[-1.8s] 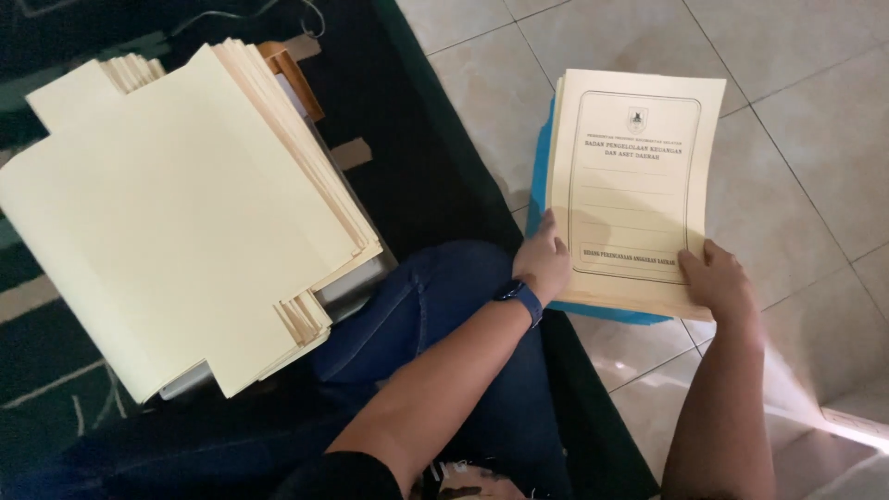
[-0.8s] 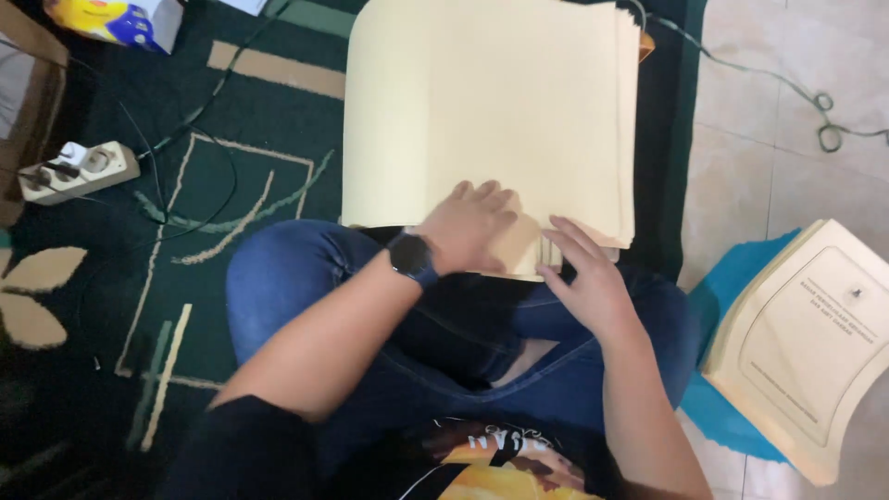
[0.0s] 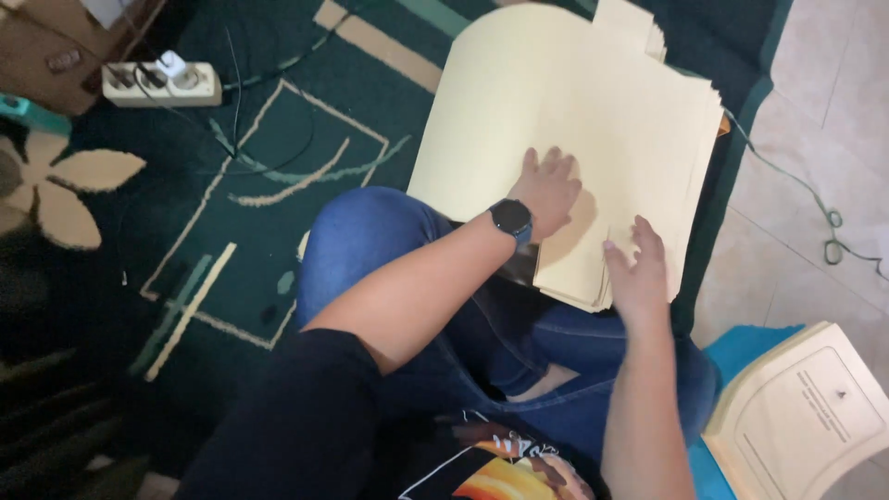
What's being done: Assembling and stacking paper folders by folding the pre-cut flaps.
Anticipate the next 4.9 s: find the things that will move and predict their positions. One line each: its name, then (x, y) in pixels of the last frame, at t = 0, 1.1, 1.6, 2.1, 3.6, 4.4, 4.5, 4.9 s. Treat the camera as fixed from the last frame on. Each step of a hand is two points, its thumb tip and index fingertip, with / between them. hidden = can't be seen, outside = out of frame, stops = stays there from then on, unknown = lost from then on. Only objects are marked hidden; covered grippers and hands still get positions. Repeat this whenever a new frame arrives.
cream printed paper folder: (576, 153) (574, 141) (579, 141) (581, 139) (547, 132) (563, 126) (578, 128) (661, 230)
left hand: (562, 217)/(573, 183) (572, 206)/(582, 172) (579, 254)/(582, 233) (599, 263)/(611, 240) (599, 271)/(610, 218) (607, 243)/(625, 220) (612, 237)/(651, 224) (691, 333)/(708, 347)
right hand: (606, 246)/(639, 221) (570, 230)/(609, 208) (716, 261)/(727, 245) (696, 253)/(705, 233) (625, 197)/(643, 165) (665, 154)/(659, 137) (709, 194)/(693, 179) (770, 272)/(800, 250)

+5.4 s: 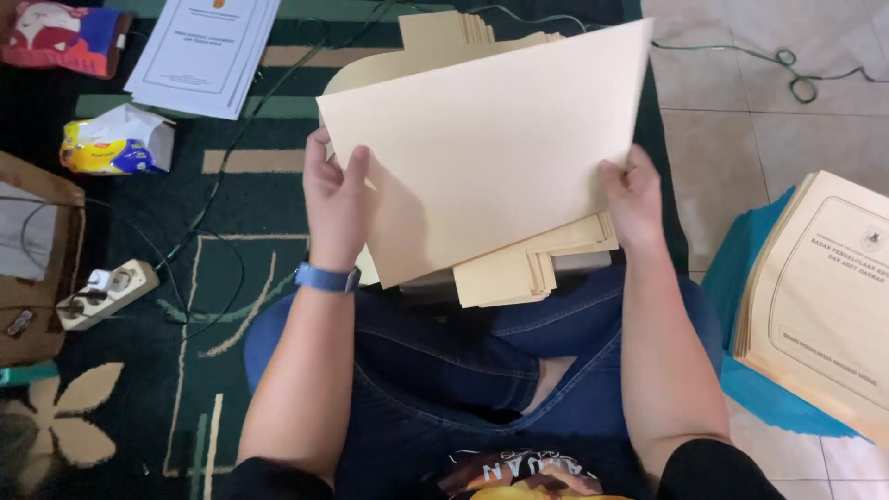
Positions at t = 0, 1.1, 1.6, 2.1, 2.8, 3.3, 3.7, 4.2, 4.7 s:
cream printed paper folder: (486, 150) (467, 182) (476, 177) (459, 186) (584, 167) (606, 130) (879, 288) (867, 333) (857, 325)
left hand: (357, 154)/(346, 131) (412, 177)/(393, 148) (415, 177)/(391, 148) (451, 285)/(444, 206) (433, 249)/(451, 238) (538, 258)/(542, 253) (774, 334)/(780, 273) (777, 347)/(769, 319) (761, 355)/(757, 309)
right hand: (605, 168)/(614, 146) (471, 126)/(491, 91) (506, 129)/(534, 94) (536, 210)/(559, 174) (568, 227)/(607, 176) (705, 282)/(697, 257) outside outside (877, 421)/outside

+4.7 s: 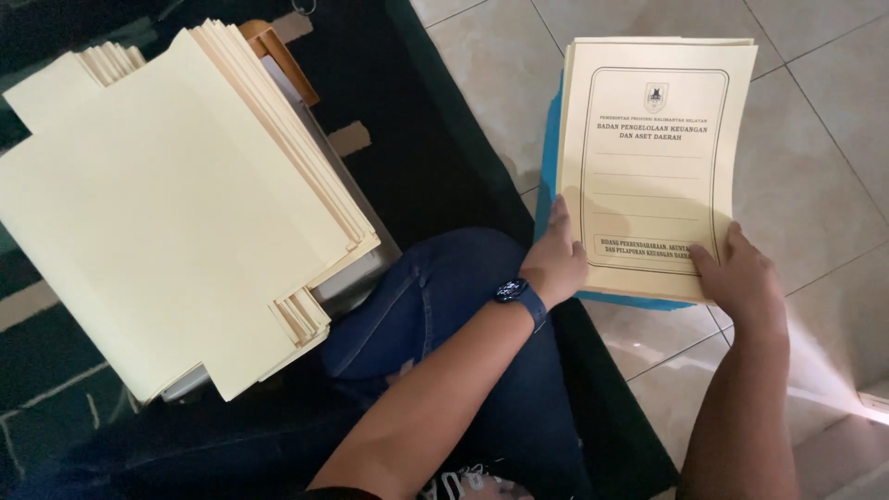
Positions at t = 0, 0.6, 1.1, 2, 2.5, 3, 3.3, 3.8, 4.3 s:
cream printed paper folder: (653, 167) (536, 220) stops
cream printed paper folder: (174, 215) (174, 215) (157, 228) (174, 229) (174, 225) (183, 219) (176, 215) (184, 208) (149, 237)
left hand: (574, 246)/(558, 200) (258, 305)/(246, 266) (264, 378)/(233, 300) (247, 381)/(232, 295) (230, 335)/(235, 319) (196, 308)/(188, 267) (220, 315)/(200, 273) (237, 311)/(244, 284) (250, 306)/(228, 255)
right hand: (699, 251)/(738, 232) (464, 285)/(452, 254) (272, 369)/(238, 306) (285, 346)/(255, 301) (263, 305)/(270, 303) (255, 365)/(243, 298) (254, 382)/(234, 315) (336, 199)/(330, 178) (253, 310)/(261, 271)

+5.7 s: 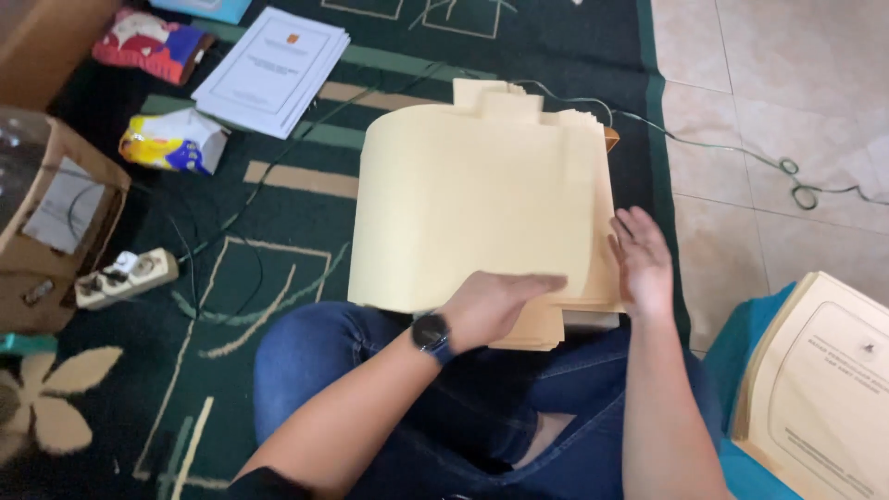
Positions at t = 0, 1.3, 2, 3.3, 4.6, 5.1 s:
cream printed paper folder: (479, 208) (477, 211) (477, 220) outside (779, 370) (779, 370)
cream printed paper folder: hidden (461, 114) (461, 114) (461, 114) (473, 203) (460, 200)
left hand: (522, 298)/(559, 282) (461, 214)/(454, 182) (457, 325)/(463, 238) (757, 426)/(769, 385) (529, 401)/(508, 391) (470, 275)/(472, 269)
right hand: (626, 247)/(638, 208) (469, 217)/(464, 184) (557, 255)/(579, 224) outside (522, 334)/(521, 298) (509, 326)/(506, 293)

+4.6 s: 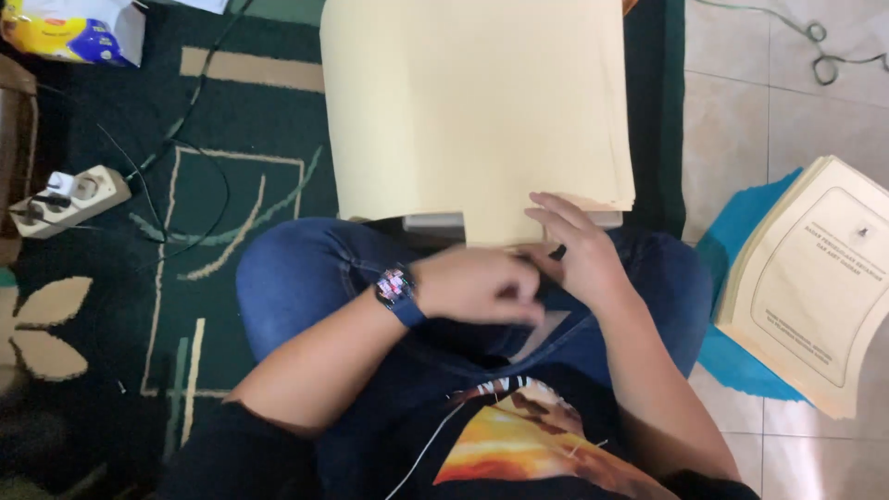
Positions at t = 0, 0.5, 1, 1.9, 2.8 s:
cream printed paper folder: (479, 104) (464, 102) (473, 96) (478, 90) (459, 86)
left hand: (533, 318)/(511, 307) (474, 186)/(477, 180) (486, 178)/(503, 131) (502, 204)/(503, 196) (546, 227)/(560, 186)
right hand: (528, 250)/(530, 212) (514, 243)/(512, 207) (506, 194)/(536, 145) (646, 173)/(624, 146) (574, 178)/(571, 139)

